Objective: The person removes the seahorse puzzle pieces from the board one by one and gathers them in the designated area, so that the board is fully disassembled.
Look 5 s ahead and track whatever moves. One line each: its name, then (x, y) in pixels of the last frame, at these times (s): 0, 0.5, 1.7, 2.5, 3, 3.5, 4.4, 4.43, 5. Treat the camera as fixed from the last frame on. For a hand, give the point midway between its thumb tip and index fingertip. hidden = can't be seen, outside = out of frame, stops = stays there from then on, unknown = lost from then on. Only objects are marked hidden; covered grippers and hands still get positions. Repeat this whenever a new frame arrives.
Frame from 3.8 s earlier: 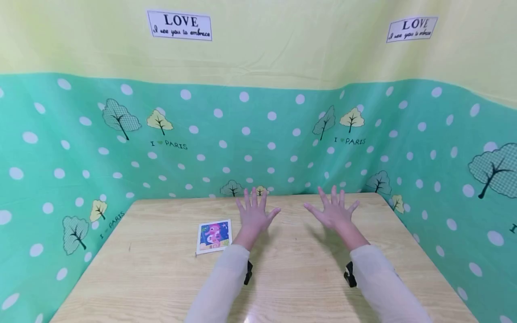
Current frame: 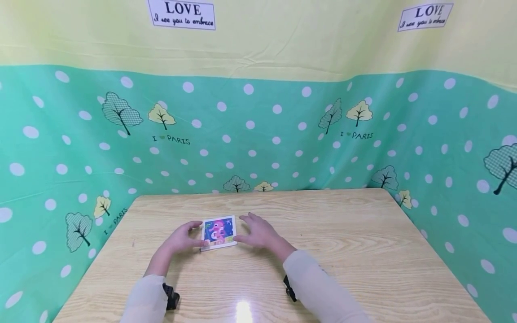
seahorse puzzle board: (218, 232) (218, 232) (223, 233) (249, 230) (266, 228) (276, 229) stops
blue corner puzzle piece: (228, 223) (228, 222) (231, 224) (257, 220) (274, 218) (284, 219) stops
left hand: (200, 235) (200, 239) (206, 241) (233, 237) (251, 237) (262, 237) (263, 234) (264, 234) (273, 234)

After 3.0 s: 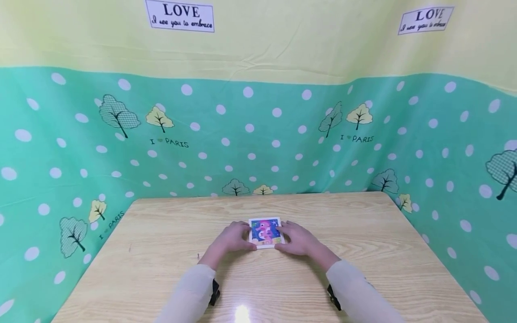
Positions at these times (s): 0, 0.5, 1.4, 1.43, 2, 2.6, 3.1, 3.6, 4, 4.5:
seahorse puzzle board: (266, 232) (276, 233) stops
blue corner puzzle piece: (274, 223) (284, 223) stops
left hand: (250, 241) (262, 241) (262, 238) (263, 238) (273, 238) stops

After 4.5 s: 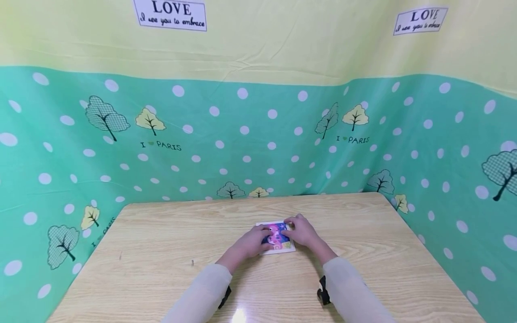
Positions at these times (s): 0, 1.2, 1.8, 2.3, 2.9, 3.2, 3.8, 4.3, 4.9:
right hand: (280, 229) (281, 229) (281, 226) (281, 227) (282, 225) (281, 225) (281, 225) (284, 224) (290, 222)

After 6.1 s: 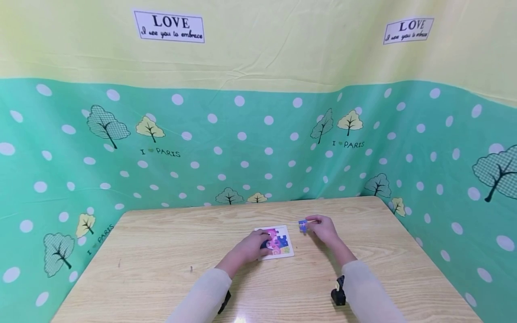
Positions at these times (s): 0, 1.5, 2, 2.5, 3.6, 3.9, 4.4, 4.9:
blue corner puzzle piece: (303, 226) (322, 225) (328, 226) stops
right hand: (305, 223) (325, 222) (331, 223) (334, 224) (335, 227) (333, 228) stops

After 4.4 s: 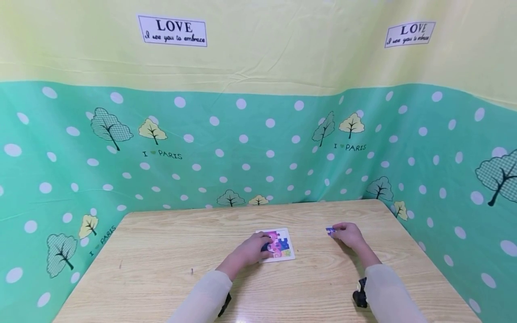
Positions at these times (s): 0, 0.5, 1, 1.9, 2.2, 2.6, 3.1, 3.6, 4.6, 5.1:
right hand: (332, 233) (332, 233) (329, 230) (309, 229) (300, 230) (290, 233) (281, 233) (277, 234) (273, 238) (273, 238)

